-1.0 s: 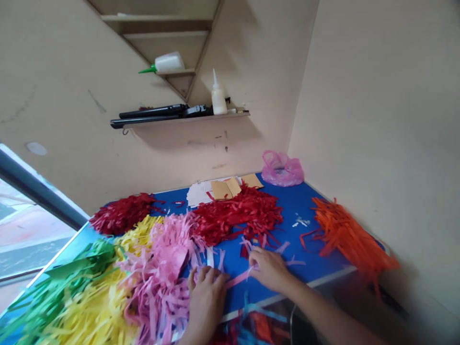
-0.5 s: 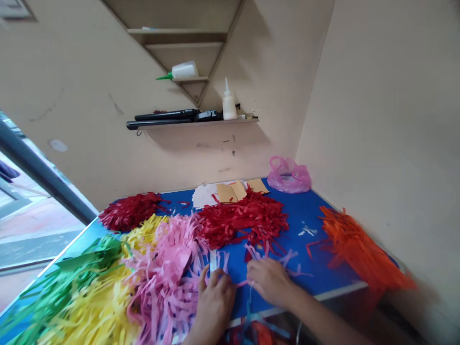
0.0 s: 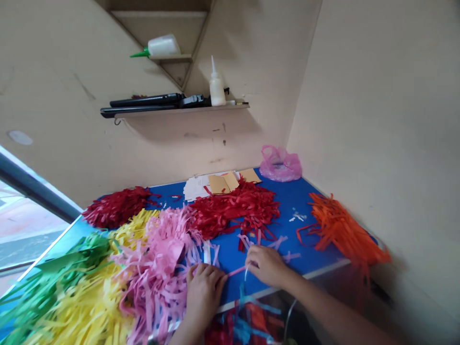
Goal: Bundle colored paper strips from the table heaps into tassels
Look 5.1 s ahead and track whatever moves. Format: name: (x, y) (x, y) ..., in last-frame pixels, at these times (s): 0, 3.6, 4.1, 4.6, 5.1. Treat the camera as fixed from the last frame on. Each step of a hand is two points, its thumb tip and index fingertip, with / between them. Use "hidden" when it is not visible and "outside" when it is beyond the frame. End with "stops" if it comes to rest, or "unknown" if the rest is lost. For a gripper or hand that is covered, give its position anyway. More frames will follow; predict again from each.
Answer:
pink paper tassel: (236, 272) hidden (229, 317) (231, 318) (232, 315)
white string: (289, 316) (279, 316) (246, 312) (278, 314) (276, 307)
right hand: (248, 263)/(248, 266) (267, 272)/(262, 275) (238, 302)/(237, 298) (237, 309)/(233, 310) (242, 306)/(240, 313)

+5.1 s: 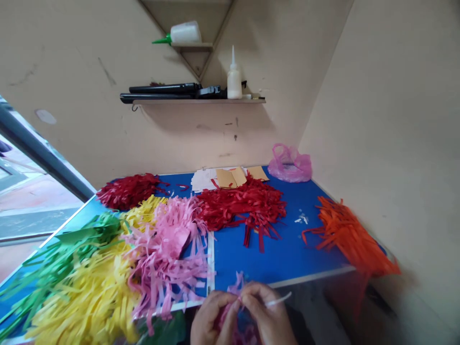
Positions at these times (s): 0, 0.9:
white string: (277, 301) (279, 312)

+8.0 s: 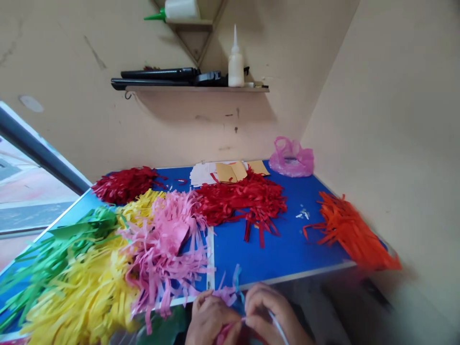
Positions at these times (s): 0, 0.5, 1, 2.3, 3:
pink paper tassel: (226, 307) (224, 296) (228, 301) (228, 304) (233, 311)
white string: (279, 328) (273, 326) (280, 303) (289, 334) (278, 308)
left hand: (235, 316)/(235, 325) (240, 313)/(244, 314) (234, 316)/(240, 316) (238, 325)/(243, 327) (239, 321)/(243, 326)
right hand: (247, 312)/(248, 319) (244, 322)/(251, 324) (243, 305)/(243, 313) (247, 326)/(243, 333) (251, 325)/(250, 327)

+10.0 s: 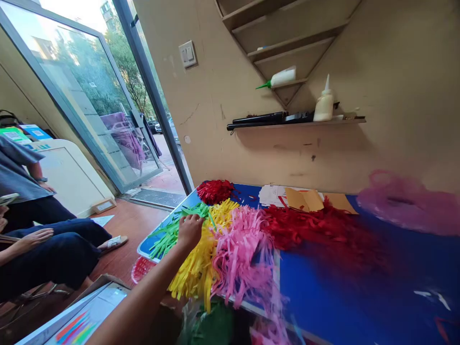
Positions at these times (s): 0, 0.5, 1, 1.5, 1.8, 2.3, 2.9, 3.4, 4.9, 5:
white string: hidden hidden hidden (314, 286) (226, 221) (221, 224) (215, 227) (214, 231) outside outside
yellow fringed paper sheet: hidden hidden hidden hidden (205, 225) (201, 235) (204, 234) (204, 235) (309, 275) (314, 288)
left hand: (206, 231)/(204, 224) (212, 244)/(210, 239) (207, 231)/(205, 227) (203, 225)/(200, 223) (201, 228)/(199, 229) (201, 244)/(195, 255) (196, 236)/(199, 241) (197, 232)/(197, 231) (327, 313)/(337, 313) (330, 319)/(344, 318)

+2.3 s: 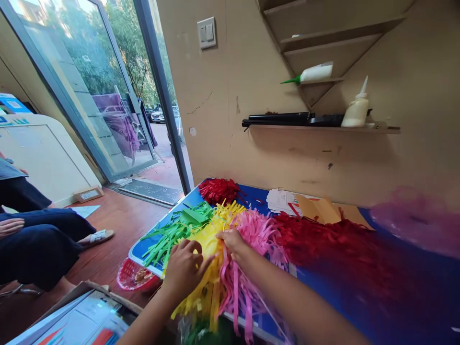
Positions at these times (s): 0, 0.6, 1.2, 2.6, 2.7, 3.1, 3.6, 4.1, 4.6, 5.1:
white string: (233, 232) (224, 233) (222, 238) outside outside outside outside outside outside hidden
yellow fringed paper sheet: (208, 241) (211, 241) (211, 242) (336, 298) (341, 315) (345, 319) (342, 313) (353, 319) (347, 318) (363, 322)
left hand: (209, 254)/(201, 267) (203, 243)/(205, 249) (203, 239)/(203, 237) outside outside (329, 341)/(351, 339) (308, 321)/(325, 314) (335, 311)/(331, 320) (325, 299)/(318, 305) (338, 304)/(333, 311)
right hand: (214, 228)/(212, 232) (217, 230)/(222, 235) (216, 244)/(217, 245) outside unknown

